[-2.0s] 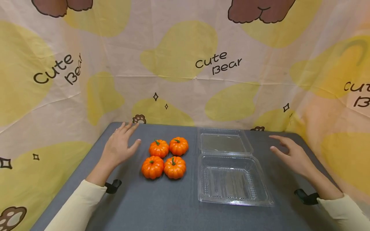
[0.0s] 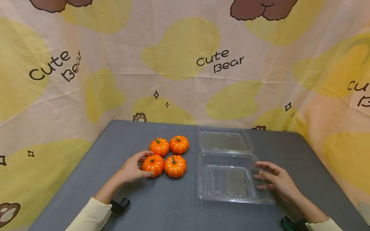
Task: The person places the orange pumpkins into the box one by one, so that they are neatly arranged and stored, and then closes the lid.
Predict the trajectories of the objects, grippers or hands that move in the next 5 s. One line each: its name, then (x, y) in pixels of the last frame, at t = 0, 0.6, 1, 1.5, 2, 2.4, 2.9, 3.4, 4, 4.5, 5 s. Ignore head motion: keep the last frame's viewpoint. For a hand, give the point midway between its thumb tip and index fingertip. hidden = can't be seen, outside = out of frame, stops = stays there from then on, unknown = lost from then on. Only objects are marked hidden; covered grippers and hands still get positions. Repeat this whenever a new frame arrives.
small orange pumpkin: (153, 166) (152, 165) (150, 163) (150, 158) (162, 152) (176, 157) (198, 162) (215, 170) (232, 175) (241, 180) (246, 183)
left hand: (151, 164) (150, 164) (147, 162) (148, 156) (160, 152) (175, 156) (196, 161) (214, 169) (233, 174) (243, 180) (245, 182)

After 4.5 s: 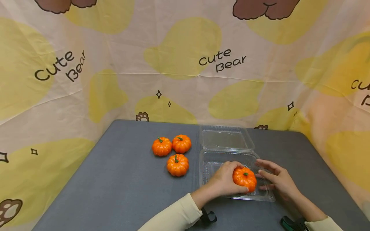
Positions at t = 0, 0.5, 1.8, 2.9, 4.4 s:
left hand: (245, 180) (248, 182) (248, 180) (221, 155) (176, 154)

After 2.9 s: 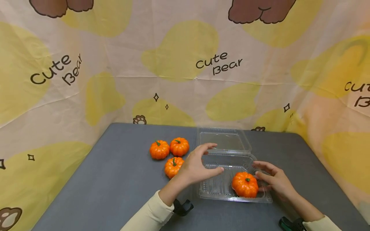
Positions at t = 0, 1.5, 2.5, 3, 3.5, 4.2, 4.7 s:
small orange pumpkin: (173, 167) (173, 167) (173, 167) (176, 168) (176, 168) (175, 165) (186, 163)
left hand: (219, 157) (173, 156) (172, 164) (172, 166) (173, 166) (171, 163) (181, 161)

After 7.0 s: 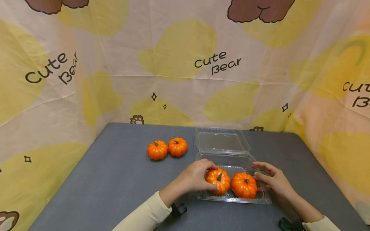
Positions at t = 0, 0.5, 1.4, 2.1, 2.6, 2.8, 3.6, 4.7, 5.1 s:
left hand: (216, 180) (216, 183) (216, 183) (214, 168) (203, 158) (195, 153) (169, 140) (154, 144) (153, 146)

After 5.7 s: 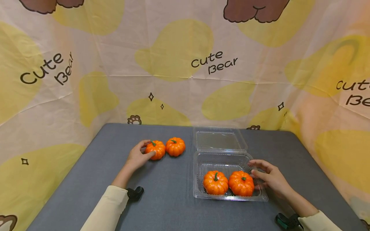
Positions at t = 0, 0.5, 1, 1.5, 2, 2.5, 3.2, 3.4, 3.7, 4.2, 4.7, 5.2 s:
small orange pumpkin: (156, 150) (155, 149) (157, 143) (172, 137) (193, 138) (212, 143) (227, 157) (229, 159) (231, 160) (231, 161) stops
left hand: (150, 147) (149, 146) (152, 142) (168, 135) (189, 136) (208, 142) (226, 155) (228, 156) (229, 158) stops

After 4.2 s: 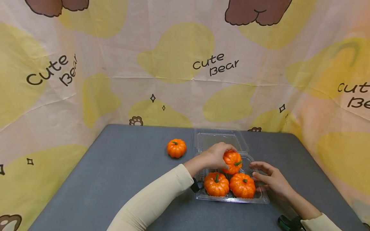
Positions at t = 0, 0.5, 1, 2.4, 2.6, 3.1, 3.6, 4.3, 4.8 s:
left hand: (231, 161) (231, 162) (232, 160) (225, 150) (220, 146) (205, 137) (187, 125) (170, 128) (170, 139)

